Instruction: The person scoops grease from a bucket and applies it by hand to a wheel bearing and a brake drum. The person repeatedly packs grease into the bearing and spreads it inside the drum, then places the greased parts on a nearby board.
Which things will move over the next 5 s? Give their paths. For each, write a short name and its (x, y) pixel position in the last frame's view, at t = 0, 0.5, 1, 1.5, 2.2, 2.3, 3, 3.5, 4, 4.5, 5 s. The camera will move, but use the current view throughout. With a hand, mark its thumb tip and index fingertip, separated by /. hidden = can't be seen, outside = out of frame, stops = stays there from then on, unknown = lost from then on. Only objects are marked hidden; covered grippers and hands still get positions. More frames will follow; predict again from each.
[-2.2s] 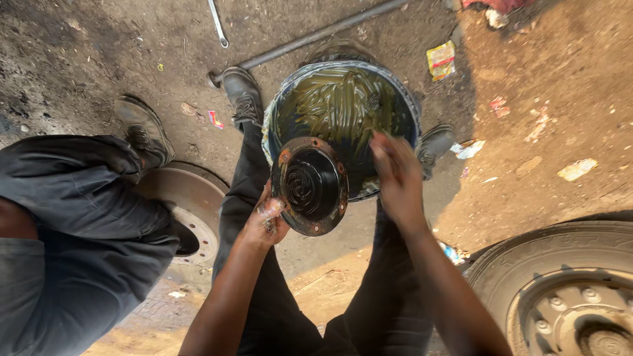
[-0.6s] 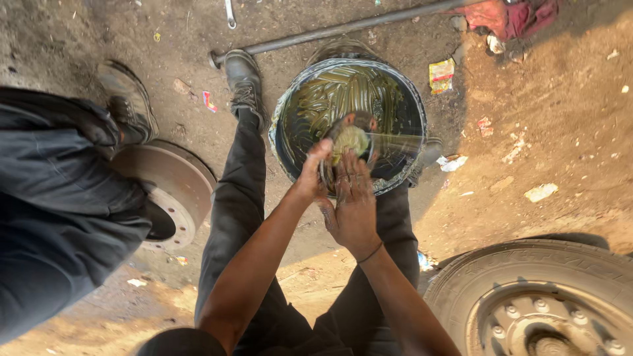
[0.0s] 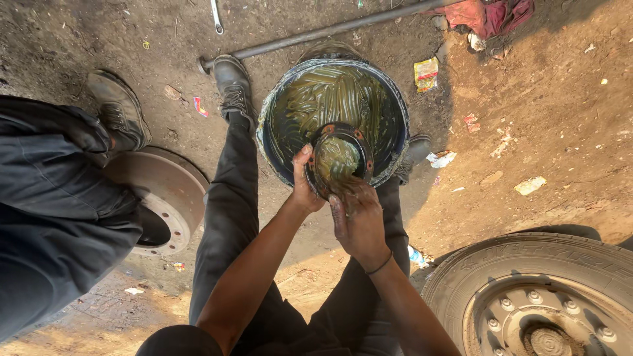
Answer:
round black metal hub cap with bolt holes: (339, 161) (345, 156) (337, 178) (344, 167) (328, 164) (328, 174) (332, 167) (329, 155) (288, 159) (309, 157) (344, 156)
left hand: (306, 150)/(333, 145) (306, 146)/(337, 146) (304, 148)/(345, 158) (328, 167)/(331, 140) (288, 137)/(326, 140) (295, 136)/(334, 148) (303, 136)/(336, 143) (292, 130)/(327, 133) (244, 138)/(287, 134) (267, 137)/(308, 133) (307, 129)/(339, 134)
right hand: (335, 200)/(336, 185) (321, 194)/(327, 163) (346, 232)/(343, 194) (383, 183)/(372, 161) (374, 193)/(360, 163) (345, 222)/(337, 176) (334, 221)/(347, 169) (420, 220)/(432, 174) (341, 172)/(347, 169) (375, 186)/(385, 181) (312, 211)/(327, 160)

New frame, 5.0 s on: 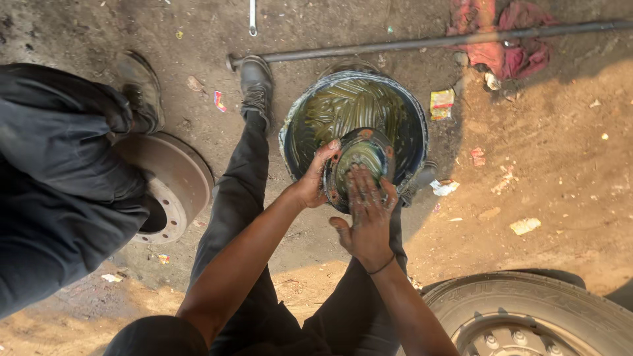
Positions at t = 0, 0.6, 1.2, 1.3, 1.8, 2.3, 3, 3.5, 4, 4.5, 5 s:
round black metal hub cap with bolt holes: (359, 169) (351, 169) (336, 149) (318, 129) (269, 18) hidden hidden hidden hidden hidden hidden
left hand: (329, 138)/(356, 148) (321, 140)/(357, 148) (294, 123)/(334, 126) (268, 106)/(316, 107) outside/(278, 2) outside (261, 158)/(253, 142) (333, 158)/(327, 133) (333, 164)/(325, 133) (337, 159)/(327, 126) (341, 187)/(346, 157)
right hand: (328, 216)/(348, 170) (354, 222)/(359, 186) (416, 193)/(402, 178) (420, 191)/(403, 177) (395, 188)/(381, 183) (371, 186)/(360, 182) (420, 201)/(413, 178) (347, 178)/(364, 142) (371, 228)/(383, 187) (371, 188)/(371, 151) (360, 216)/(369, 192)

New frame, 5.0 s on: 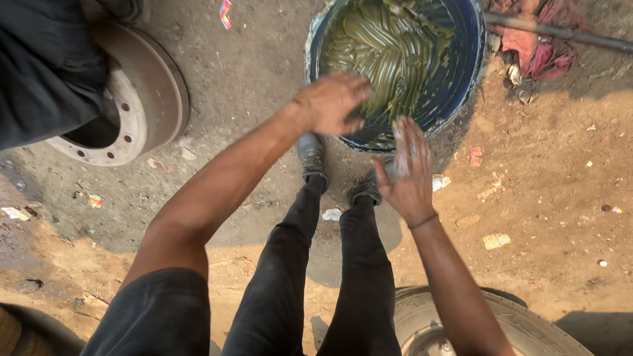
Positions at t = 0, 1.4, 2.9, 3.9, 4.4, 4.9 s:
left hand: (355, 127)/(371, 92) (373, 131)/(436, 105) (369, 132)/(366, 82) (334, 173)/(337, 141) (295, 156)/(291, 133) (304, 177)/(299, 156)
right hand: (374, 159)/(398, 124) (383, 126)/(388, 86) (390, 111)/(406, 84) (387, 143)/(385, 147) (368, 142)/(395, 98) (416, 152)/(437, 106)

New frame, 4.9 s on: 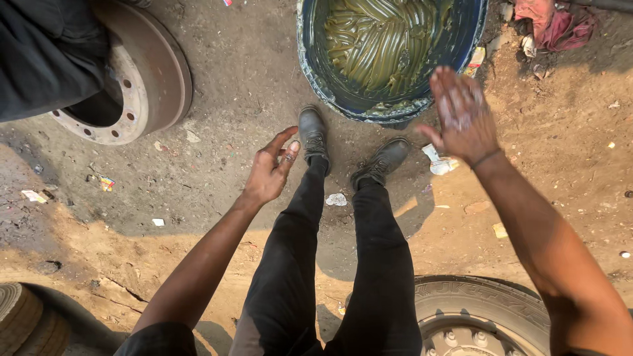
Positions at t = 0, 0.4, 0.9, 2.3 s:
left hand: (298, 146)/(295, 127) (253, 159)/(254, 143) (205, 156)/(210, 139) (251, 159)/(246, 140)
right hand: (417, 126)/(439, 76) (352, 107)/(388, 92) (417, 15)/(433, 8) (390, 149)/(409, 106)

